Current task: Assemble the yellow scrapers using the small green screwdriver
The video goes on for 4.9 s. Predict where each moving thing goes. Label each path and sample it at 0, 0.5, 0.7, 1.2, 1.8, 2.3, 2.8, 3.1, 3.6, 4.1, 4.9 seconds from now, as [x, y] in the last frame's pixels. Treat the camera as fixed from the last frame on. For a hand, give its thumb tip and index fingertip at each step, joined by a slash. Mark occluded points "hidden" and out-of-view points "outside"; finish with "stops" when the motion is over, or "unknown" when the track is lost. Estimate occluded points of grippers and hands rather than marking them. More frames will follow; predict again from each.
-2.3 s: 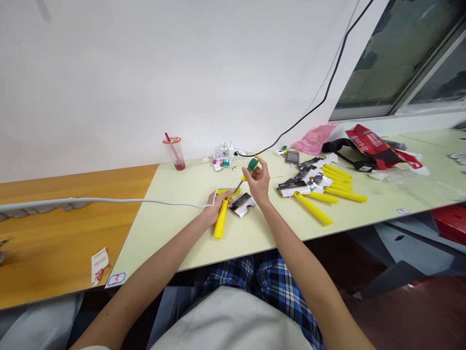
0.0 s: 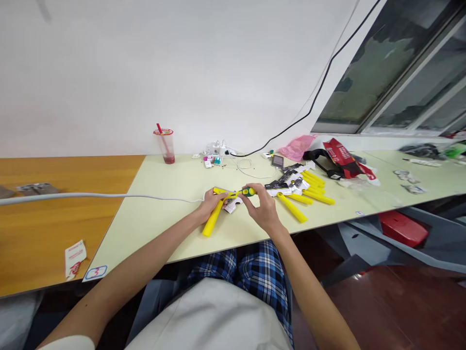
green and yellow screwdriver: [243, 193] [255, 195] [253, 197] stops
left hand: [233, 192]/[225, 193] [239, 203]/[233, 203] [238, 202]/[234, 203] [238, 202]/[233, 202] [238, 203]/[234, 201] [239, 204]/[235, 201] [240, 204]/[236, 202] [240, 204]/[235, 202] [240, 203]/[234, 201] stops
right hand: [243, 196]/[243, 185] [254, 196]/[253, 184] [255, 200]/[253, 188] [255, 199]/[255, 191] [255, 199]/[255, 193] [257, 200]/[253, 192] [256, 198]/[254, 190] [253, 197]/[255, 190] [255, 199]/[254, 191] [253, 198]/[255, 194] [251, 199]/[251, 196]

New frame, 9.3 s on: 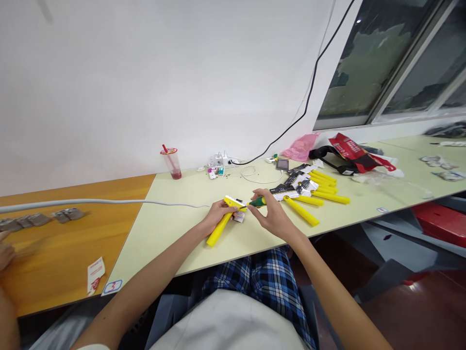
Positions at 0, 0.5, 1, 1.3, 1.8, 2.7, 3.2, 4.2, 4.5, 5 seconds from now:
yellow scraper: [224, 222] [224, 221] [228, 218] [233, 210] [236, 200] [237, 200] [238, 200] [231, 192] [219, 185] [214, 183]
green and yellow screwdriver: [253, 203] [254, 205] [256, 200] [264, 197] [262, 202] [263, 207] [267, 202] [260, 205] [252, 198] [247, 198]
left hand: [240, 209]/[237, 206] [241, 209]/[237, 207] [236, 211]/[239, 203] [237, 211]/[241, 197] [240, 203]/[243, 198] [242, 203]/[242, 205] [242, 203]/[242, 204] [225, 194]/[227, 189] [222, 190]/[221, 184] [215, 183]/[219, 186]
right hand: [251, 206]/[251, 193] [247, 207]/[252, 195] [250, 202]/[257, 197] [258, 198]/[263, 193] [255, 206]/[257, 200] [258, 207]/[252, 205] [260, 202]/[259, 200] [253, 208]/[256, 204] [243, 208]/[248, 202] [237, 209]/[249, 202]

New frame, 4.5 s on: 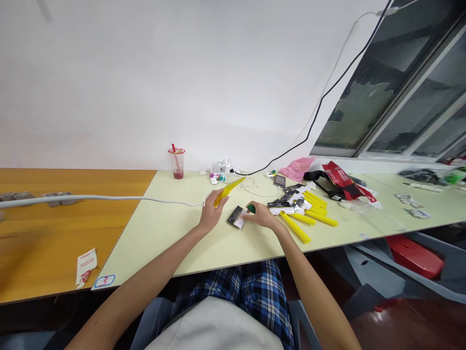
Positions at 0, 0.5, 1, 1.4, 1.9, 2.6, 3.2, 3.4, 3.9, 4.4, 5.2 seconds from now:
yellow scraper: [225, 192] [221, 189] [232, 170] [232, 167] [234, 165] [232, 162] [237, 169] [238, 175] [239, 185] [240, 184] [245, 178]
black and white cardboard sleeve: [237, 218] [236, 220] [246, 194] [246, 198] [241, 196] [239, 193] [244, 191] [245, 191] [250, 190] [249, 191] [244, 194]
left hand: [228, 197]/[227, 191] [223, 189]/[224, 192] [235, 160]/[230, 164] [241, 164]/[233, 162] [242, 167]/[237, 160] [241, 166]/[237, 158] [244, 175]/[243, 168] [245, 180]/[245, 173] [242, 191]/[245, 184] [243, 190]/[246, 181] [250, 182]/[249, 177]
right hand: [242, 217]/[247, 212] [236, 217]/[249, 212] [249, 190]/[253, 196] [253, 188]/[255, 195] [250, 190]/[253, 196] [246, 195]/[252, 197] [249, 191]/[251, 195] [249, 192]/[251, 196] [251, 194]/[252, 194] [247, 194]/[247, 194] [247, 193]/[249, 196]

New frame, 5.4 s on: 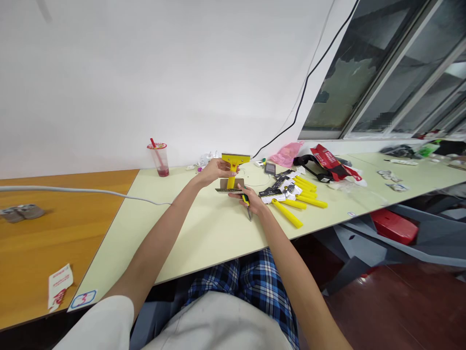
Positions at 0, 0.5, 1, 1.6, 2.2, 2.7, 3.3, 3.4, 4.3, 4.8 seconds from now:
yellow scraper: [233, 171] [233, 173] [229, 172] [229, 174] [231, 172] [233, 180] [233, 182] [232, 183] [235, 185] [239, 188]
left hand: [238, 176]/[239, 169] [240, 171]/[240, 169] [234, 166]/[233, 162] [235, 166]/[233, 162] [233, 164]/[233, 160] [241, 172]/[243, 167] [240, 175]/[239, 174] [239, 175]/[238, 175] [239, 176]/[237, 176] [235, 173]/[227, 174]
right hand: [236, 184]/[237, 186] [234, 186]/[234, 189] [234, 188]/[233, 188] [233, 189]/[231, 188] [235, 187]/[231, 187] [234, 187]/[228, 190] [232, 189]/[228, 191] [233, 188]/[228, 191] [238, 186]/[233, 187] [251, 176]/[237, 189]

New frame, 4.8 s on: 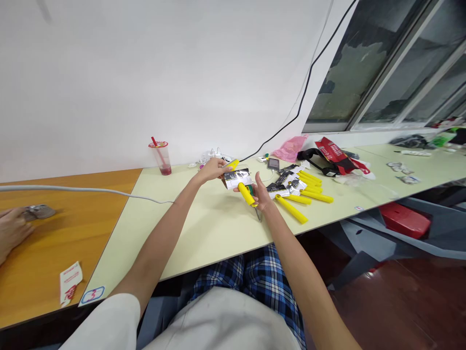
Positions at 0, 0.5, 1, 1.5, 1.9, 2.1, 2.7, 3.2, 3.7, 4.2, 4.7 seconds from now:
yellow scraper: [241, 185] [244, 186] [244, 189] [240, 185] [237, 172] [239, 172] [238, 176] [240, 174] stops
black and white cardboard sleeve: [237, 179] [238, 176] [237, 179] [236, 173] [236, 154] [236, 152] [232, 159] [229, 161] [231, 160] [233, 158] [234, 157]
left hand: [237, 169]/[229, 171] [240, 168]/[235, 174] [242, 170]/[239, 177] [239, 169]/[235, 168] [231, 148]/[229, 149] [234, 143]/[232, 143] [227, 160]/[235, 155] [222, 159]/[228, 158] [228, 157]/[232, 154] [232, 158]/[234, 154] [232, 159]/[232, 153]
right hand: [254, 171]/[239, 185] [242, 181]/[241, 185] [241, 180]/[239, 186] [241, 181]/[237, 187] [240, 187]/[236, 189] [244, 190]/[239, 190] [251, 193]/[241, 190] [251, 186]/[242, 186] [251, 184]/[243, 187] [250, 180]/[243, 188] [250, 179]/[244, 188]

